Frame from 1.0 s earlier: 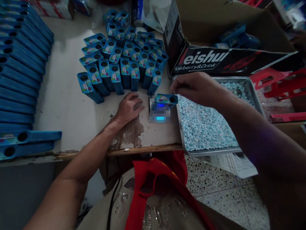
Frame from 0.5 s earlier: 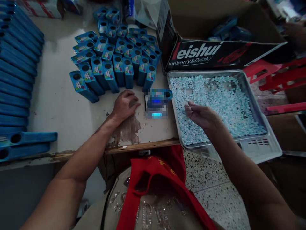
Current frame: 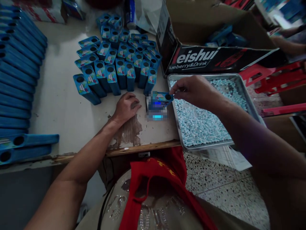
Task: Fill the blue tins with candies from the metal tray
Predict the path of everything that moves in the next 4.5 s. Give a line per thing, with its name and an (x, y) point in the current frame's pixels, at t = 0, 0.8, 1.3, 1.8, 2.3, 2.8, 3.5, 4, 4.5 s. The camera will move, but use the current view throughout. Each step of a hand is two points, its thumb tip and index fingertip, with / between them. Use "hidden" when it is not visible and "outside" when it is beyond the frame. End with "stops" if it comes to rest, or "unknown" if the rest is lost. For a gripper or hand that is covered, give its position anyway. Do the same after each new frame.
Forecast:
blue candy tin: (162, 98) (162, 98) (73, 95) (14, 133) (24, 138) (22, 130) stops
blue candy tin: (151, 80) (151, 80) (151, 86) (154, 87) (163, 101) (158, 100) (158, 100) (159, 97) (189, 93)
handful of pale blue candies: hidden hidden hidden hidden hidden hidden hidden (202, 100) (221, 88)
left hand: (138, 105)/(138, 103) (153, 107)/(152, 96) (85, 101)/(76, 85) (30, 129)/(39, 119) (37, 133)/(36, 129) (74, 128)/(79, 113) (119, 113)/(121, 111) (163, 102)/(161, 91) (190, 99)/(194, 89)
right hand: (172, 95)/(170, 96) (171, 76)/(173, 77) (160, 83)/(157, 76) (161, 88)/(161, 89) (166, 106)/(166, 102) (183, 124)/(180, 112) (191, 102)/(192, 106) (200, 82)/(202, 97) (252, 52)/(221, 68)

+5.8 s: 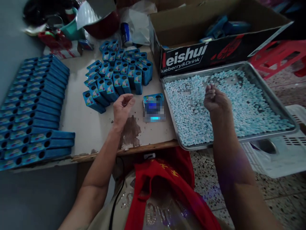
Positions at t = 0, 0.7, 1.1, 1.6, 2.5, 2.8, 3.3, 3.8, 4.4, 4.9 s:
blue candy tin: (138, 81) (138, 81) (138, 81) (138, 81) (138, 81) (138, 81) (138, 81) (138, 81) (139, 77) (146, 81)
left hand: (136, 98)/(133, 97) (142, 102)/(140, 101) (143, 104)/(140, 100) (141, 101)/(139, 99) (141, 99)/(139, 99) (140, 99)/(139, 99) (141, 99)/(138, 99) (146, 101)/(142, 96) (152, 111)/(144, 89) (157, 106)/(158, 96)
right hand: (204, 83)/(212, 89) (172, 95)/(175, 93) (154, 94)/(160, 94) (174, 92)/(168, 95) (180, 118)/(180, 118) (183, 117)/(182, 116) (185, 105)/(180, 104) (159, 89)/(156, 91) (146, 77)/(140, 77) (152, 83)/(155, 82)

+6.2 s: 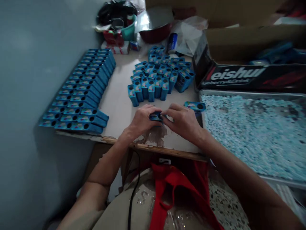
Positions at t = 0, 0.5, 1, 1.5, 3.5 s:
blue candy tin: (156, 116) (101, 104) (107, 105) stops
handful of pale blue candies: hidden hidden hidden (246, 129) (240, 124)
left hand: (159, 123)/(162, 112) (107, 106)/(104, 97) (124, 104)/(117, 104) (170, 110)/(173, 97) (139, 121)/(138, 121)
right hand: (165, 116)/(162, 117) (213, 117)/(212, 119) (209, 136)/(212, 131) (245, 117)/(239, 124) (242, 120)/(254, 115)

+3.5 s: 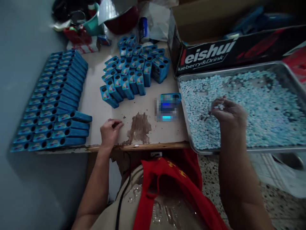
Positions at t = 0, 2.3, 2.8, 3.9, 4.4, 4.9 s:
blue candy tin: (108, 96) (106, 96) (167, 101) (170, 99) stops
handful of pale blue candies: (219, 106) hidden hidden (204, 87) (200, 87) hidden
left hand: (123, 124)/(122, 123) (113, 102)/(104, 95) (164, 107)/(166, 96) (137, 100)/(135, 91) (153, 108)/(149, 93) (159, 104)/(154, 95)
right hand: (220, 102)/(230, 96) (215, 102)/(222, 105) (213, 96)/(219, 98) (204, 74)/(205, 78) (196, 70)/(197, 79) (197, 88)/(194, 93)

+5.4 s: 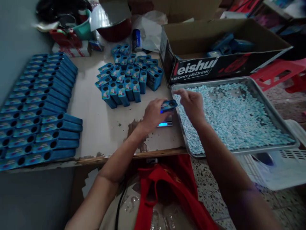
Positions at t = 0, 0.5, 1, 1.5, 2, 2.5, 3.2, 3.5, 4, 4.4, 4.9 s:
blue candy tin: (168, 106) (53, 96) (69, 116) (67, 110) stops
blue candy tin: (136, 91) (136, 91) (137, 101) (166, 109) stops
handful of pale blue candies: hidden hidden hidden hidden hidden (211, 109) (203, 106) (200, 105) hidden hidden hidden
left hand: (171, 114)/(169, 103) (63, 75)/(54, 80) (86, 109)/(67, 112) (82, 109)/(78, 104) (125, 112)/(121, 108) (142, 120)/(144, 107) (158, 115)/(154, 101) (156, 112)/(150, 99) (150, 116)/(148, 103) (153, 115)/(152, 101) (157, 117)/(153, 101)
right hand: (177, 86)/(176, 100) (147, 92)/(139, 89) (144, 101)/(148, 98) (172, 108)/(178, 107) (195, 137)/(186, 130) (212, 100)/(212, 105) (193, 109)/(193, 109) (195, 98)/(199, 100) (174, 105)/(171, 105) (171, 87)/(170, 89) (147, 79)/(151, 78)

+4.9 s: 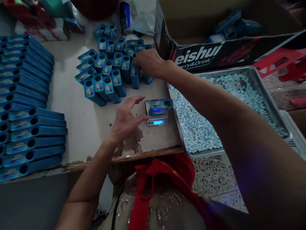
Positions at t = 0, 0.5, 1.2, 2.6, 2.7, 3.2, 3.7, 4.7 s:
blue candy tin: (161, 106) (160, 111) (33, 107) (37, 105) stops
blue candy tin: (135, 73) (150, 84) (164, 111) (191, 101) (192, 100) (193, 100) (159, 101) (158, 104)
handful of pale blue candies: hidden hidden hidden (226, 89) (222, 93) (214, 97) (212, 99) (209, 101)
left hand: (150, 115)/(145, 98) (157, 116)/(160, 106) (43, 95)/(37, 97) (189, 109)/(193, 95) (192, 109)/(194, 96) (195, 107)/(195, 97) (167, 106)/(156, 97) (137, 98)/(136, 101)
right hand: (138, 71)/(142, 70) (151, 84)/(158, 83) (183, 108)/(185, 107) (244, 64)/(227, 78) (240, 66)/(224, 77) (228, 72)/(220, 78) unknown

